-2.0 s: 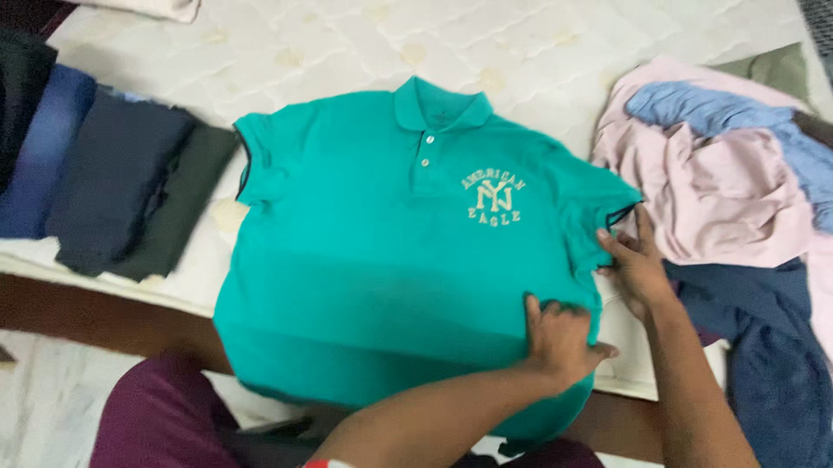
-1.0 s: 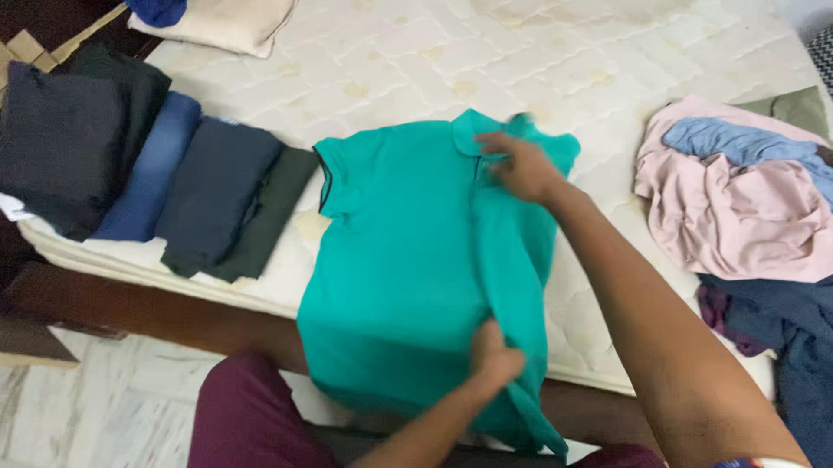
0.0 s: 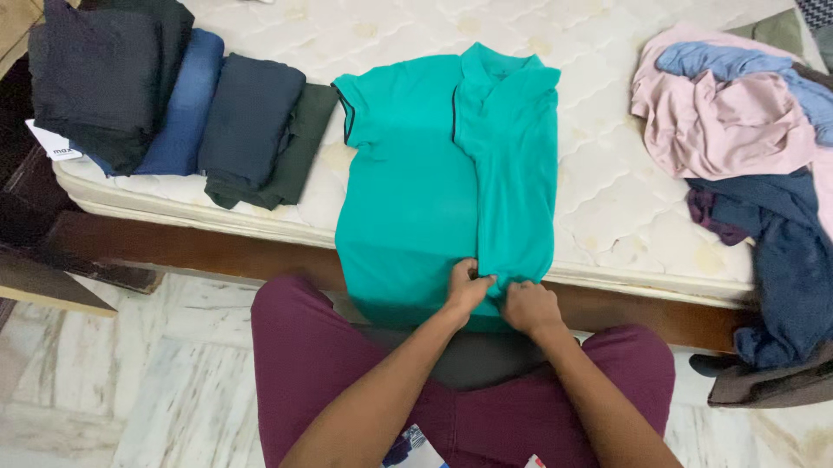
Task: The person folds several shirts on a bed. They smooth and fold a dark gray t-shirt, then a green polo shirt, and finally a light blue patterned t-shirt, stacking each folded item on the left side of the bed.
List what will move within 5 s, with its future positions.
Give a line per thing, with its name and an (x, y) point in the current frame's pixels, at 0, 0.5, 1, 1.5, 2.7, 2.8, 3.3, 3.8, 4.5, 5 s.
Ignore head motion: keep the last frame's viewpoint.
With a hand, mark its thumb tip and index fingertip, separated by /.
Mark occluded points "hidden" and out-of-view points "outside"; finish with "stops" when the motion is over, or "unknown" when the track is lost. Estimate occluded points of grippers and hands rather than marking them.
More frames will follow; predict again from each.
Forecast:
green polo shirt: (449, 189) (465, 184) (460, 185) (450, 187) (463, 182) (462, 184) (456, 173) (451, 175) (457, 187) (459, 187)
left hand: (496, 275)/(492, 274) (490, 281)/(477, 282) (475, 299)/(463, 293) (466, 302)/(453, 296) (483, 209)/(470, 148) (483, 211)/(469, 151) (498, 155)/(482, 160) (502, 165)/(510, 155) (510, 189)/(508, 152) (513, 194)/(522, 176)
right hand: (504, 303)/(514, 296) (512, 298)/(546, 286) (531, 313)/(549, 303) (537, 306)/(545, 304) (513, 160)/(512, 157) (500, 138)/(499, 131) (472, 103)/(441, 89) (550, 105)/(539, 87) (540, 129)/(551, 101) (525, 114)/(523, 107)

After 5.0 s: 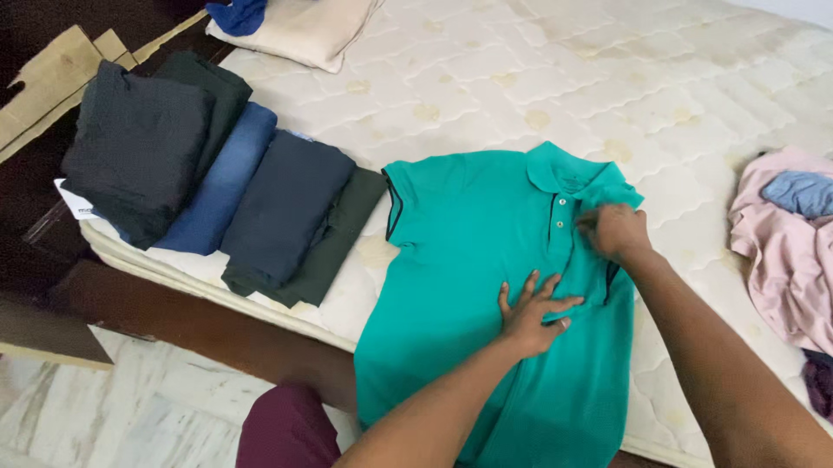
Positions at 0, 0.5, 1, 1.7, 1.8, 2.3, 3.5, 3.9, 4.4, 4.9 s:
green polo shirt: (502, 306) (502, 297) (499, 314) (500, 327) (502, 328) (497, 336) (500, 305) (522, 316) (541, 313) (544, 321)
left hand: (566, 323)/(578, 304) (564, 315)/(561, 271) (559, 327)/(560, 281) (526, 382)/(522, 347) (522, 370)/(520, 349) (441, 348)/(425, 320) (401, 325)/(399, 316) (454, 372)/(439, 357) outside/(518, 421) (462, 383)/(441, 377)
right hand: (584, 226)/(582, 216) (572, 248)/(584, 206) (590, 349)/(605, 315) (580, 387)/(594, 344) (580, 388)/(593, 344) (575, 383)/(588, 337) (456, 203)/(450, 196) (506, 201)/(508, 188) (555, 298)/(567, 271) (512, 383)/(532, 344)

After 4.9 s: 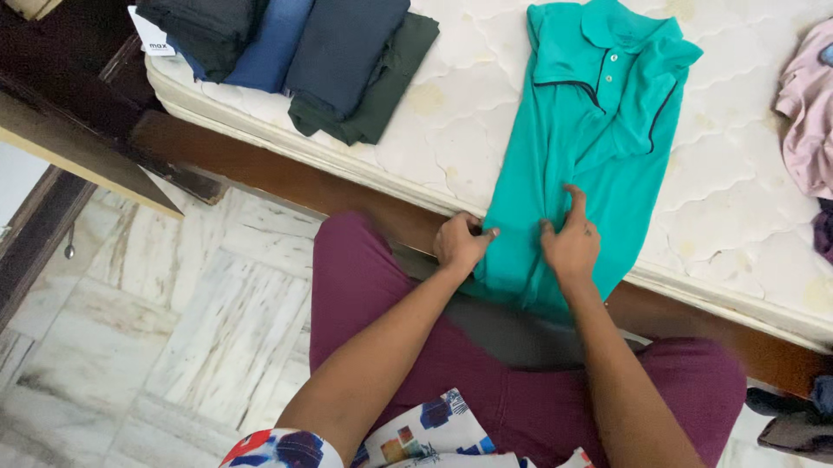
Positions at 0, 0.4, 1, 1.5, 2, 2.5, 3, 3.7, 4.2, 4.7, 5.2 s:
left hand: (498, 232)/(478, 230) (507, 248)/(494, 243) (497, 271)/(484, 244) (480, 280)/(471, 277) (491, 274)/(481, 269) (483, 249)/(473, 247) (512, 171)/(513, 115) (530, 169)/(510, 114) stops
right hand: (545, 226)/(567, 190) (555, 232)/(549, 196) (548, 257)/(583, 230) (554, 290)/(562, 267) (530, 291)/(549, 279) (587, 307)/(587, 295) (575, 148)/(578, 134) (658, 47)/(652, 54) (646, 85)/(691, 53) (577, 104)/(631, 52) (563, 146)/(568, 118)

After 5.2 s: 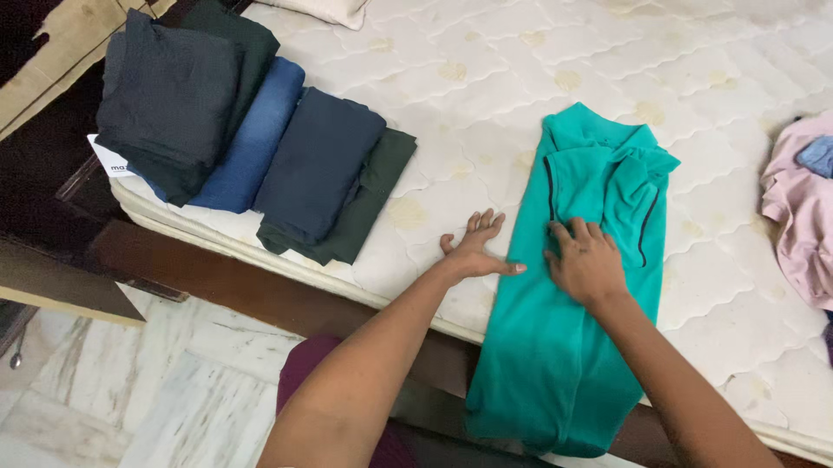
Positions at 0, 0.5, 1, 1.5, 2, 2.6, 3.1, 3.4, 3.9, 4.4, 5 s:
green polo shirt: (579, 276) (574, 280) (572, 282) (579, 284) (581, 293) (576, 277) (576, 269) (578, 271) (601, 335) (601, 356) (601, 337)
left hand: (522, 278)/(500, 217) (522, 282)/(511, 243) (515, 309)/(490, 272) (516, 341)/(506, 322) (497, 327)/(496, 327) (508, 347)/(483, 332) (501, 368)/(487, 362) (504, 398)/(488, 384) (547, 447)/(545, 392) outside/(527, 391) (512, 450)/(522, 390)
right hand: (552, 256)/(555, 226) (601, 295)/(618, 278) (613, 343)/(622, 348) (618, 360)/(625, 366) (607, 350)/(630, 349) (558, 366)/(581, 360) (579, 406)/(605, 410) (580, 401)/(596, 390) outside/(654, 386) outside/(621, 448) outside/(651, 439)

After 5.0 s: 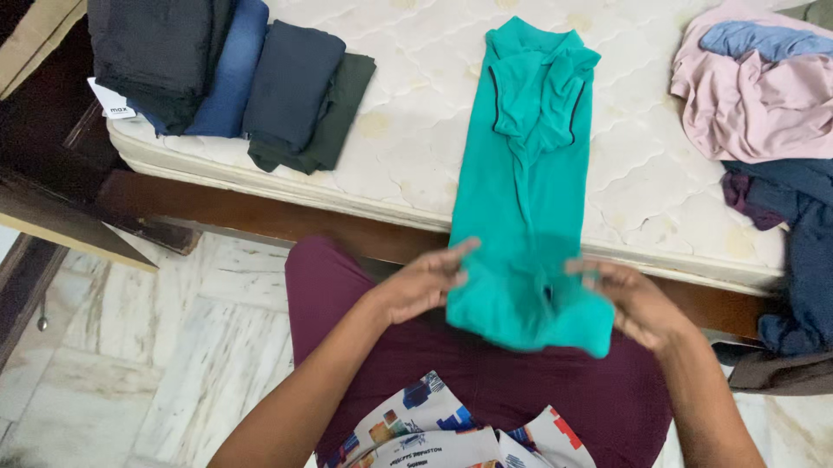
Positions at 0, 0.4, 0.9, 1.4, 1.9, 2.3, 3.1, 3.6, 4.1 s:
green polo shirt: (525, 189) (525, 156) (525, 140) (526, 138) stops
left hand: (462, 274)/(472, 243) (464, 199)/(438, 186) (466, 168)/(443, 144) (473, 132)/(473, 127) (491, 136)/(482, 115) (466, 148)/(466, 130) (507, 149)/(505, 131) (505, 166)/(507, 138) (502, 161)/(499, 132)
right hand: (592, 274)/(572, 265) (567, 209)/(580, 206) (544, 171)/(551, 147) (576, 144)/(586, 135) (542, 150)/(543, 144) (511, 158)/(505, 140) (512, 159)/(512, 138) (513, 161)/(520, 136) (524, 162)/(539, 137)

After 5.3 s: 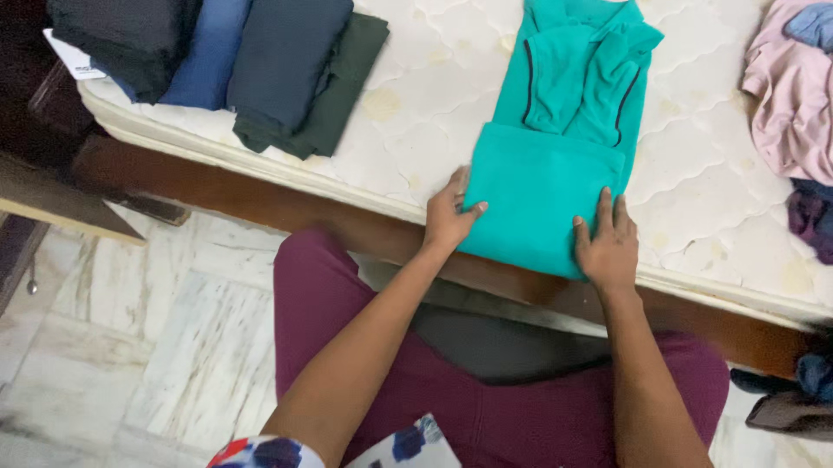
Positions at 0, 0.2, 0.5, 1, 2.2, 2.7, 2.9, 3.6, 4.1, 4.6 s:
green polo shirt: (560, 137) (555, 140) (552, 149) (547, 162) (564, 109) (566, 113) (563, 115) (560, 117) (552, 161) (572, 116)
left hand: (488, 205)/(467, 166) (491, 222)/(469, 182) (484, 230)/(459, 181) (461, 267)/(471, 226) (525, 178)/(525, 136) (514, 217)/(525, 145) (507, 212)/(524, 149) (499, 214)/(524, 168) (474, 241)/(489, 219) (524, 49)/(511, 30)
right hand: (576, 218)/(610, 188) (573, 234)/(613, 200) (584, 248)/(614, 211) (562, 287)/(560, 249) (556, 165)/(578, 134) (536, 164)/(561, 128) (510, 176)/(530, 133) (548, 225)/(552, 173) (575, 263)/(564, 232) (626, 91)/(638, 80)

